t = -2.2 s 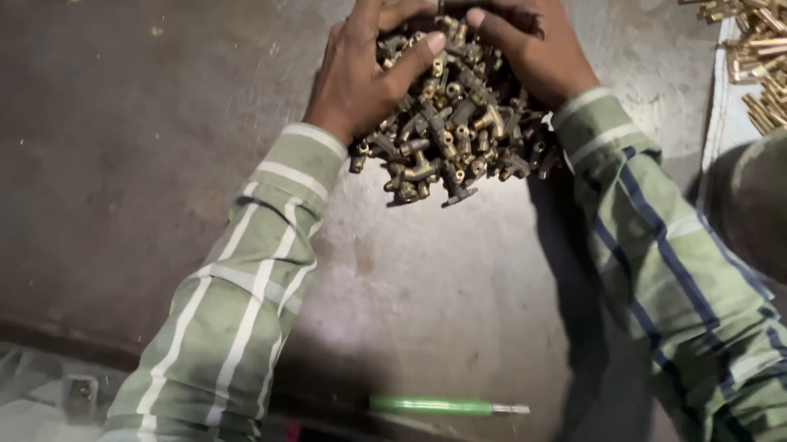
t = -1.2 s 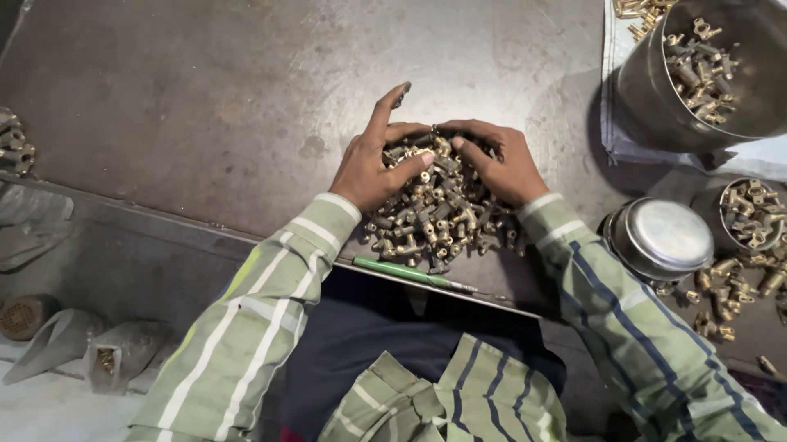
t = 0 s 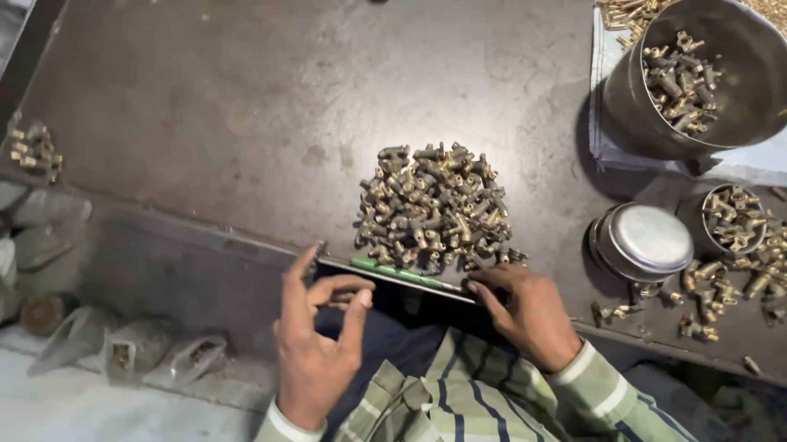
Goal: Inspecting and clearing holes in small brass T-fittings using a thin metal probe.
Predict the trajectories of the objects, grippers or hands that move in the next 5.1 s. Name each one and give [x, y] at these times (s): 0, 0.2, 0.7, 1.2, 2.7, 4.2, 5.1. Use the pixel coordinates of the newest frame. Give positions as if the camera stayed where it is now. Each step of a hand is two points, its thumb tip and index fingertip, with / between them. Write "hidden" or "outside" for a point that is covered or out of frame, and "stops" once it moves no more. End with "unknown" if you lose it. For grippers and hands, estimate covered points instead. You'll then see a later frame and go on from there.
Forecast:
green-handled metal probe: [406, 275] [406, 275] [404, 278] [426, 302] [427, 306] [427, 357] [466, 324]
small brass T-fitting: hidden hidden hidden hidden [494, 233] [479, 315] hidden
left hand: [362, 293]/[317, 242] [359, 283]/[323, 228] [354, 274]/[333, 216] [414, 314]/[411, 254] [413, 321]/[385, 274] [413, 367]/[401, 325] [468, 340]/[429, 276]
right hand: [476, 286]/[475, 277] [474, 296]/[477, 287] [470, 295]/[475, 285] [500, 319]/[495, 301] [493, 235]/[501, 220] [493, 315]/[474, 279] [492, 308]/[469, 292]

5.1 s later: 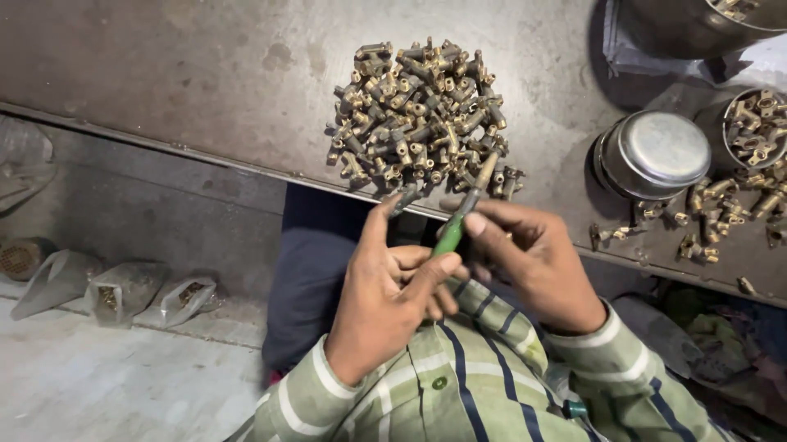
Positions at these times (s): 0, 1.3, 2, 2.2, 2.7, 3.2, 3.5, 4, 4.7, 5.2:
green-handled metal probe: [448, 242] [568, 294] [424, 207] [417, 227] [430, 229] [429, 234] [446, 248] [439, 228] [443, 235] [446, 256]
small brass T-fitting: hidden hidden [490, 222] [530, 165] [517, 190] [513, 184] [515, 196] [518, 184] [516, 184] [552, 206]
left hand: [449, 257]/[409, 192] [400, 240]/[483, 169] [420, 238]/[391, 187] [398, 243]/[384, 197] [408, 239]/[402, 190] [403, 256]/[410, 205] [419, 254]/[416, 217] [414, 238]/[410, 206] [434, 245]/[425, 202] [435, 251]/[422, 198]
right hand: [478, 224]/[453, 209] [541, 228]/[501, 208] [490, 181]/[467, 166] [561, 149]/[532, 141] [535, 173]/[511, 153] [538, 173]/[517, 164] [538, 190]/[524, 175] [539, 179]/[519, 168] [543, 176]/[528, 168] [604, 183]/[540, 161]

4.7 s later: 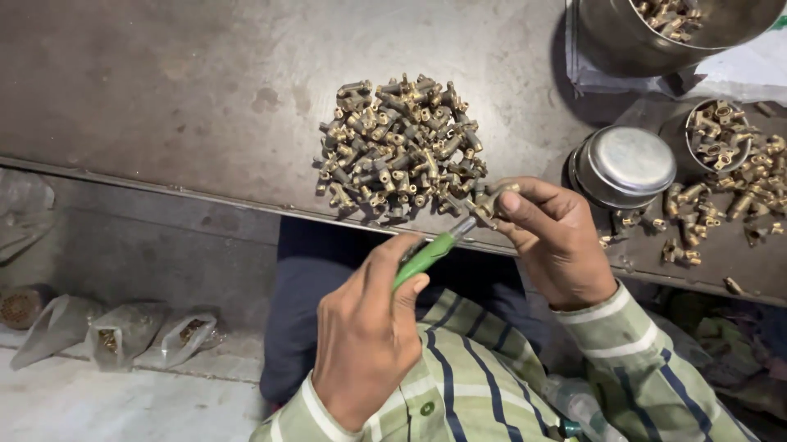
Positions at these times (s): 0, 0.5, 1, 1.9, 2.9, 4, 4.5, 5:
green-handled metal probe: [422, 259] [425, 279] [422, 270] [400, 257] [331, 290] [529, 311] [533, 328] [527, 320]
small brass T-fitting: [492, 206] [516, 228] [494, 221] hidden hidden hidden hidden hidden
small brass T-fitting: hidden hidden hidden [496, 198] [373, 243] hidden hidden hidden
left hand: [415, 269]/[404, 229] [416, 275]/[401, 226] [409, 279]/[392, 224] [391, 275]/[367, 224] [332, 296]/[309, 268] [391, 287]/[397, 209] [343, 256]/[419, 202] [405, 293]/[429, 212]
right hand: [515, 198]/[501, 191] [559, 206]/[503, 189] [512, 222]/[498, 204] [517, 197]/[512, 194] [464, 231]/[453, 207] [490, 260]/[471, 234] [486, 270]/[459, 245] [483, 264]/[457, 239]

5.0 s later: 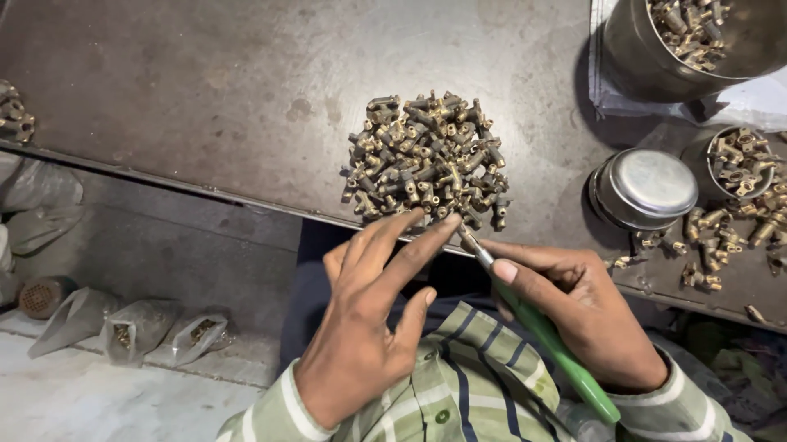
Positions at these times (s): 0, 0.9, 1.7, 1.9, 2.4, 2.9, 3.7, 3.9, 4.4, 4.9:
green-handled metal probe: [544, 331] [418, 266] [435, 281] [432, 258] [453, 279] [440, 280] [427, 273] [411, 267] [379, 264] [398, 254]
small brass T-fitting: hidden [530, 197] [528, 228] [507, 213] [516, 216] [518, 210] [579, 175] hidden hidden hidden
left hand: [426, 298]/[455, 220] [396, 280]/[384, 248] [405, 289]/[398, 240] [407, 274]/[396, 232] [433, 287]/[426, 253] [434, 285]/[419, 244] [414, 285]/[394, 229] [399, 280]/[378, 232] [376, 284]/[348, 234] [387, 268]/[362, 226]
right hand: [502, 274]/[476, 249] [554, 184]/[527, 179] [539, 222]/[519, 195] [532, 214]/[512, 201] [530, 214]/[518, 206] [545, 197]/[521, 182] [594, 171]/[587, 160] [732, 81]/[722, 65] [528, 146]/[524, 144] [501, 122]/[505, 112]

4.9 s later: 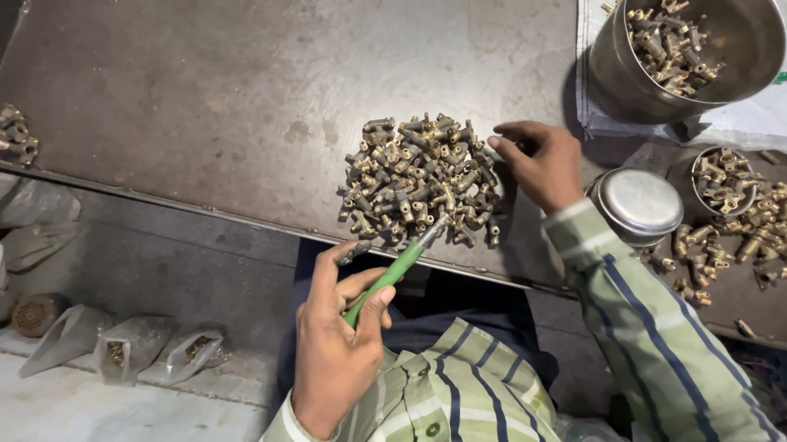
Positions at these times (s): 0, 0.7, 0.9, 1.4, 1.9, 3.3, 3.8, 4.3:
green-handled metal probe: [395, 271] [443, 257] [433, 275] [377, 326] [413, 292] [546, 346] [473, 272] [443, 276]
small brass T-fitting: [493, 152] [509, 205] [489, 213] [406, 278] [444, 241] hidden hidden [520, 226]
left hand: [384, 286]/[359, 244] [433, 277]/[422, 233] [418, 290]/[408, 243] [369, 336]/[354, 297] [404, 297]/[381, 253] [383, 300]/[457, 237] [461, 310]/[424, 242] [411, 303]/[419, 271]
right hand: [495, 141]/[499, 132] [525, 199]/[519, 188] [503, 223]/[503, 204] [431, 286]/[425, 265] [449, 247]/[446, 210] [511, 289]/[481, 260] [492, 237]/[474, 232] [544, 207]/[522, 198]

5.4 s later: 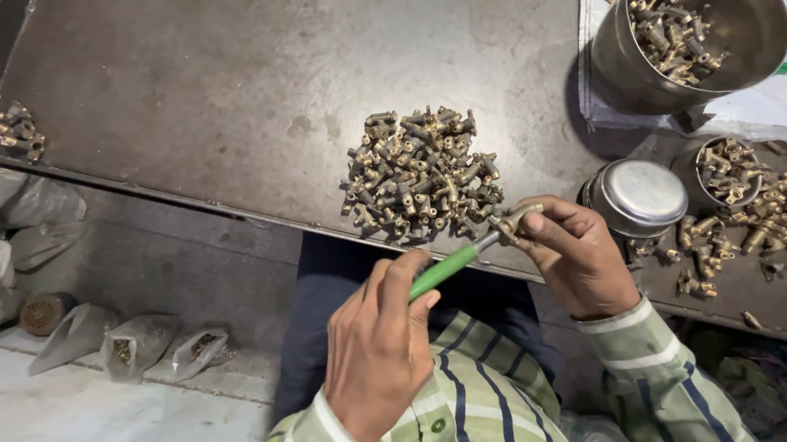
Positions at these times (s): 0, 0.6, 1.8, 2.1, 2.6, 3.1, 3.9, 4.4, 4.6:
green-handled metal probe: [440, 271] [434, 285] [404, 274] [399, 274] [445, 258] [424, 276] [410, 292] [548, 326] [550, 348]
small brass T-fitting: [514, 222] [537, 205] hidden hidden hidden hidden hidden hidden hidden
small brass T-fitting: hidden hidden hidden [499, 167] [512, 215] [466, 239] [499, 215] hidden hidden
left hand: [427, 286]/[412, 254] [425, 295]/[409, 255] [394, 286]/[373, 246] [389, 287]/[368, 246] [435, 274]/[423, 226] [411, 303]/[420, 245] [397, 296]/[382, 251] [448, 318]/[419, 227] [438, 307]/[438, 221]
right hand: [534, 224]/[517, 215] [571, 196]/[547, 193] [557, 136]/[557, 125] [495, 177]/[492, 158] [513, 225]/[519, 202] [479, 261]/[465, 238] [497, 203]/[481, 189] [517, 272]/[496, 246] [505, 293]/[484, 260]

